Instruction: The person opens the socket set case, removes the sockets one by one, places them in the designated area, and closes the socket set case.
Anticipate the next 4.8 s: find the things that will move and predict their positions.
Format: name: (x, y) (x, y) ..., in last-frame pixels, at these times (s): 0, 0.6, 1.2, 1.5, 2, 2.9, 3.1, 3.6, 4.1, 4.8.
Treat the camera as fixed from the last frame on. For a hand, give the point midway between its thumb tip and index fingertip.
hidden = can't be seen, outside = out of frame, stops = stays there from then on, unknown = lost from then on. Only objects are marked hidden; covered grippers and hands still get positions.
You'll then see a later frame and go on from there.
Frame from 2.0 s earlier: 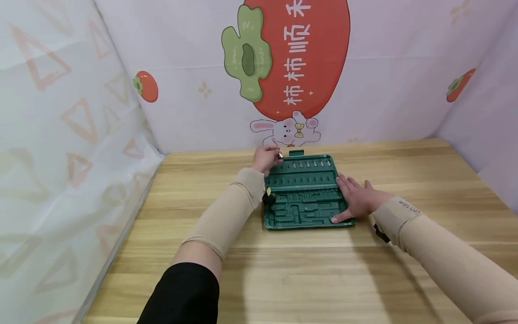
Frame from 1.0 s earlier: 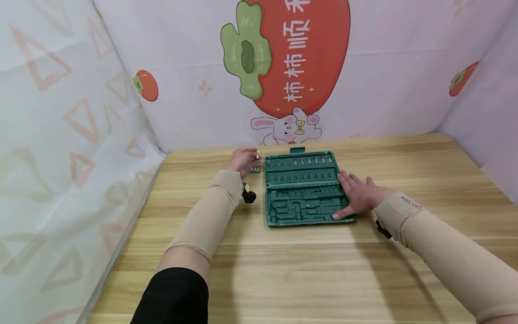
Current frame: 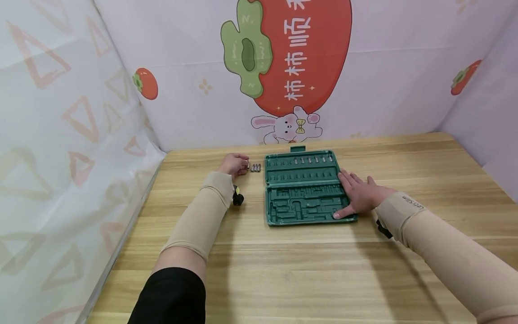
small chrome socket: (296, 161) (296, 161) (296, 161) (296, 161) (296, 161) (296, 161) (296, 161) (296, 159) (296, 158) (284, 156)
left hand: (249, 161) (250, 164) (249, 166) (247, 167) (248, 158) (286, 150) (294, 154) (302, 158) (297, 156) (285, 147)

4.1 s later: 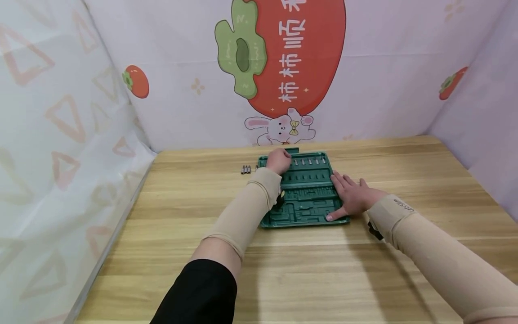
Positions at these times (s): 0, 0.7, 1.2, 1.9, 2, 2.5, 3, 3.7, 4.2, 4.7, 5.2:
small chrome socket: (290, 159) (278, 157) (261, 157) (243, 160) (240, 161) (236, 163) (237, 168) (237, 171) (239, 172) stops
left hand: (291, 158) (278, 148) (262, 152) (243, 156) (239, 156) (235, 159) (236, 165) (238, 165) stops

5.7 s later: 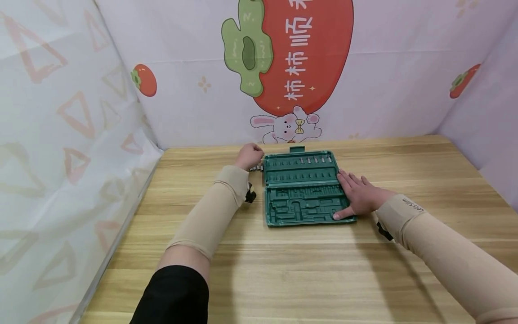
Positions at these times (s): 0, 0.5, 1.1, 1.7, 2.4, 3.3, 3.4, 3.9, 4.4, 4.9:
small chrome socket: (302, 161) (302, 161) (302, 161) hidden hidden (303, 160) (303, 160) (302, 160) (303, 159) (291, 150)
left hand: (262, 153) (295, 155) (306, 160) (307, 156) unknown

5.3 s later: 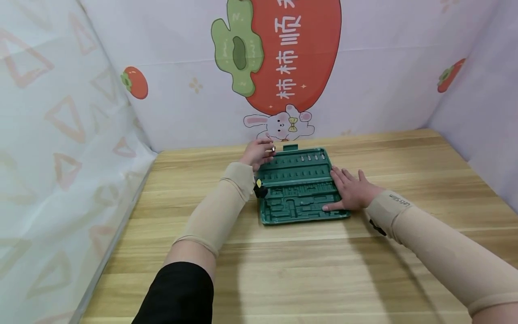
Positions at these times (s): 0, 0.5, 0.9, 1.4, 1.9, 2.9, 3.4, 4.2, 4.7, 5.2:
small chrome socket: (274, 148) (261, 150) (249, 153) (233, 160) (233, 167) (238, 169) stops
left hand: (273, 143) (261, 144) (248, 148) (232, 156) (233, 163) (237, 168) (237, 166) (236, 146) (271, 144) (304, 147)

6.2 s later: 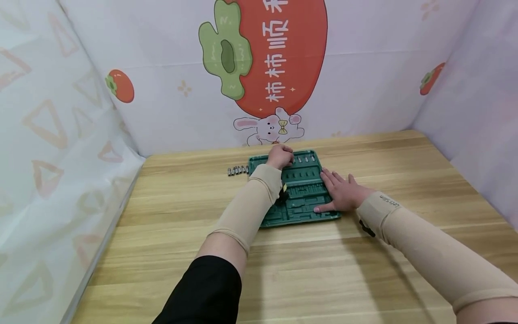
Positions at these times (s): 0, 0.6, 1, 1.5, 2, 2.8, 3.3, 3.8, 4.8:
small chrome socket: (292, 160) (292, 159) (291, 155) (271, 157) (257, 158) (241, 158) (231, 160) (222, 168) (225, 172)
left hand: (294, 154) (293, 156) (290, 148) (271, 152) (257, 153) (241, 152) (229, 155) (222, 162) (225, 167)

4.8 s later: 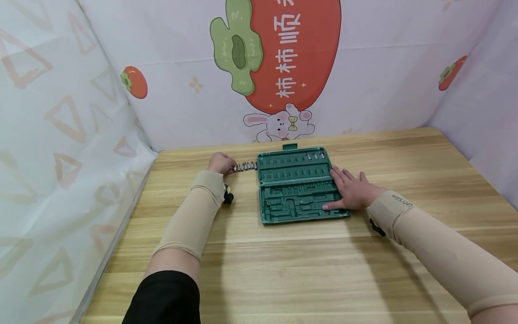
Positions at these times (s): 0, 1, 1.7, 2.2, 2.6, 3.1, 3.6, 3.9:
left hand: (235, 164) (232, 165) (267, 142) (299, 143) (306, 144) (310, 148) (313, 152) (312, 153)

